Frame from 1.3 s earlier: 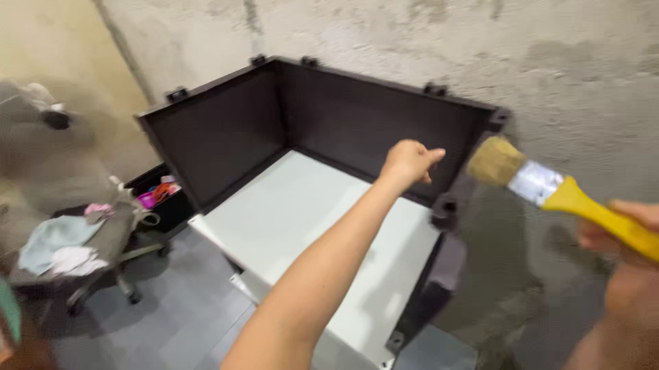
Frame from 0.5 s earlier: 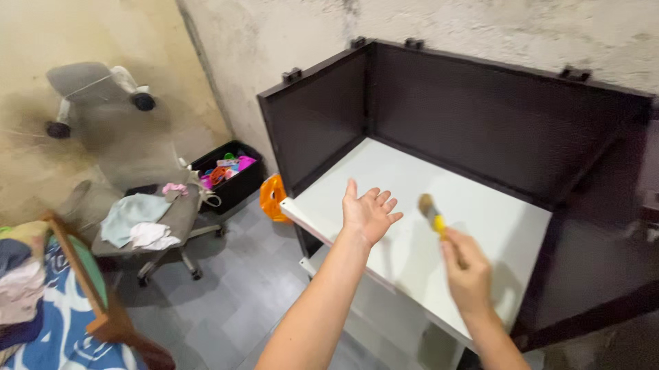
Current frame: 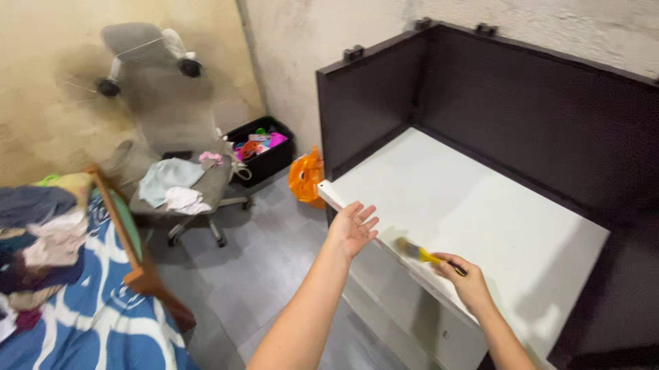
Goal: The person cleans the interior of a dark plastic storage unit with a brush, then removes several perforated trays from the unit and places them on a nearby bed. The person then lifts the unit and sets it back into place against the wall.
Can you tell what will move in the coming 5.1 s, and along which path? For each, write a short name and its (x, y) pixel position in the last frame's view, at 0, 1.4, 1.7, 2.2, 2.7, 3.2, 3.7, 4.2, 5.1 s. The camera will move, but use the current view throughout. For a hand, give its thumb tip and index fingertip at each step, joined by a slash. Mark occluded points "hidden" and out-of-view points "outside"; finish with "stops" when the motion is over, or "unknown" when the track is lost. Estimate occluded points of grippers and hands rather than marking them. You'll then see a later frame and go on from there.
left hand: (357, 204)/(363, 203) (175, 332)/(183, 321) outside outside outside outside outside outside outside

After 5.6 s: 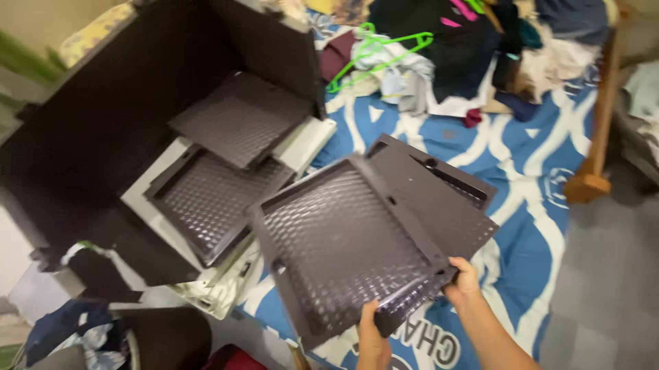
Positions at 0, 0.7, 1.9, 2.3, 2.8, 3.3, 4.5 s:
stack of dark plastic trays: (360, 244) (512, 244) (517, 229) (526, 188) (502, 220) stops
flat dark textured plastic panel: (242, 119) (242, 119) (242, 119) (242, 119) (242, 119) (242, 119) (429, 189)
left hand: (372, 303)/(378, 296) (481, 297)/(490, 297) (457, 283)/(434, 275) (485, 266)/(478, 256) (377, 221)/(364, 218) (293, 174)/(294, 178) (400, 220)/(404, 214)
right hand: (452, 257)/(442, 251) (590, 280)/(556, 279) (537, 320)/(516, 298) (536, 279)/(516, 257) (418, 210)/(395, 216) (333, 142)/(327, 157) (447, 259)/(453, 241)

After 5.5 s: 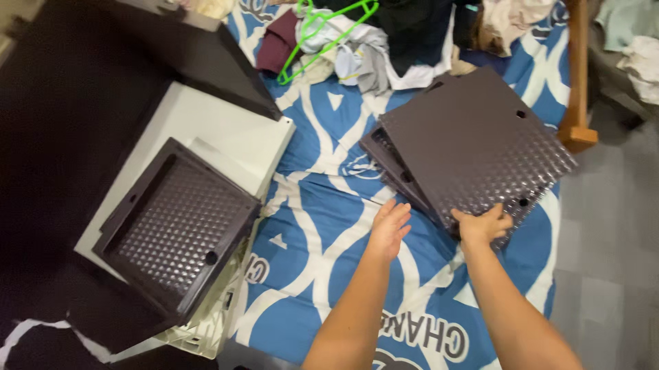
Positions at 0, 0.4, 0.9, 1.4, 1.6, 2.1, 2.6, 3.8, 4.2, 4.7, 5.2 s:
flat dark textured plastic panel: (477, 149) (416, 148) stops
dark textured plastic tray: (180, 228) (180, 228) (189, 230) (181, 225) (191, 223) (261, 213) (335, 242) (511, 229) (551, 204) (582, 201) (582, 201)
dark textured plastic tray: hidden hidden hidden hidden hidden hidden hidden (352, 261) (352, 261) (352, 261) (393, 254)
left hand: (405, 207)/(393, 201) (314, 228)/(320, 229) (227, 278)/(249, 264) (211, 293)/(226, 282) (220, 287)/(234, 279) (277, 275)/(285, 273) (332, 300)/(334, 295) (432, 254)/(430, 252) (476, 239)/(464, 232) (385, 277)/(349, 273) (363, 298)/(331, 288)
right hand: (453, 212)/(493, 207) (358, 219)/(368, 212) (275, 225)/(277, 223) (273, 226)/(277, 217) (284, 228)/(286, 219) (348, 238)/(346, 231) (409, 268)/(405, 261) (521, 286)/(523, 280) (544, 262)/(532, 247) (472, 281)/(467, 281) (451, 293)/(473, 288)

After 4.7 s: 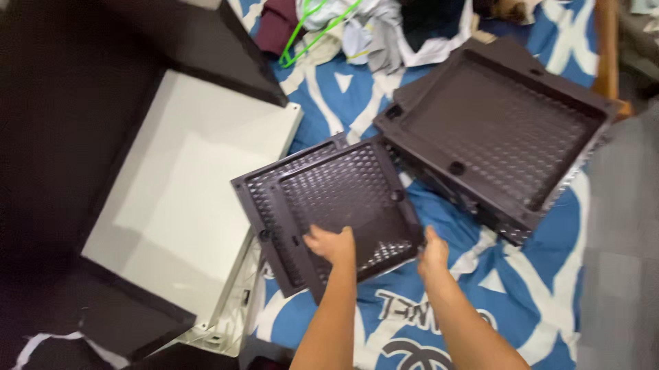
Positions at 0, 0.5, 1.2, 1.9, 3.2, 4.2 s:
dark textured plastic tray: (347, 214) (357, 208) (376, 180) (479, 122) (478, 97) hidden
dark textured plastic tray: (266, 211) (266, 211) (266, 211) (266, 211) (299, 199) (547, 107)
left hand: (347, 228)/(313, 227) (328, 249)/(299, 243) (323, 229)/(304, 222) (422, 196)/(398, 169) (292, 238)/(278, 238) (423, 177)/(393, 151)
right hand: (431, 227)/(429, 228) (412, 240)/(435, 235) (444, 228)/(471, 220) (504, 185)/(522, 188) (372, 219)/(383, 208) (552, 168)/(586, 165)

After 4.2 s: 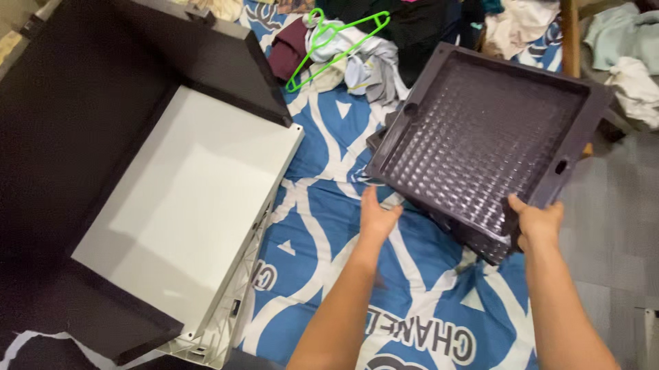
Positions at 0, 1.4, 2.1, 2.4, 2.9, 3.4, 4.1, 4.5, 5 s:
cracked dark storage unit section with white base: (139, 180) (58, 232) (81, 218) (75, 215) (81, 234) (54, 257) (70, 238) (85, 232) (84, 211)
dark textured plastic tray: (486, 144) (304, 205) stops
left hand: (397, 207)/(369, 184) (256, 294)/(237, 298) (232, 322)/(224, 335) (211, 325)/(228, 329) (209, 346)/(219, 339) (207, 364)/(218, 355) (154, 357)/(167, 344) (125, 341)/(145, 326) (114, 341)/(137, 322)
right hand: (510, 198)/(538, 195) (291, 243)/(295, 233) (262, 235)/(262, 238) (244, 244)/(246, 249) (289, 240)/(300, 240) (294, 141)/(295, 127) (348, 176)/(351, 163) (363, 202)/(373, 190) (347, 150)/(338, 150)

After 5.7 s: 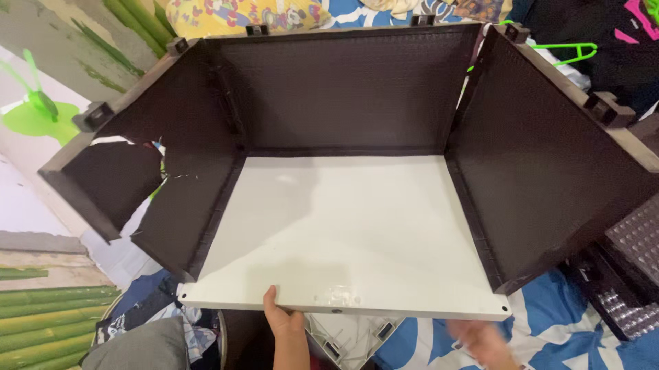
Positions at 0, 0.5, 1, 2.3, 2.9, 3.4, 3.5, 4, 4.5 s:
cracked dark storage unit section with white base: (345, 180) (403, 159) (358, 194) outside hidden hidden hidden hidden hidden
left hand: (272, 288)/(280, 290) (321, 252)/(322, 242) (354, 253)/(370, 233) outside unknown
right hand: (471, 297)/(451, 296) (430, 319)/(434, 293) (402, 272)/(381, 242) outside unknown

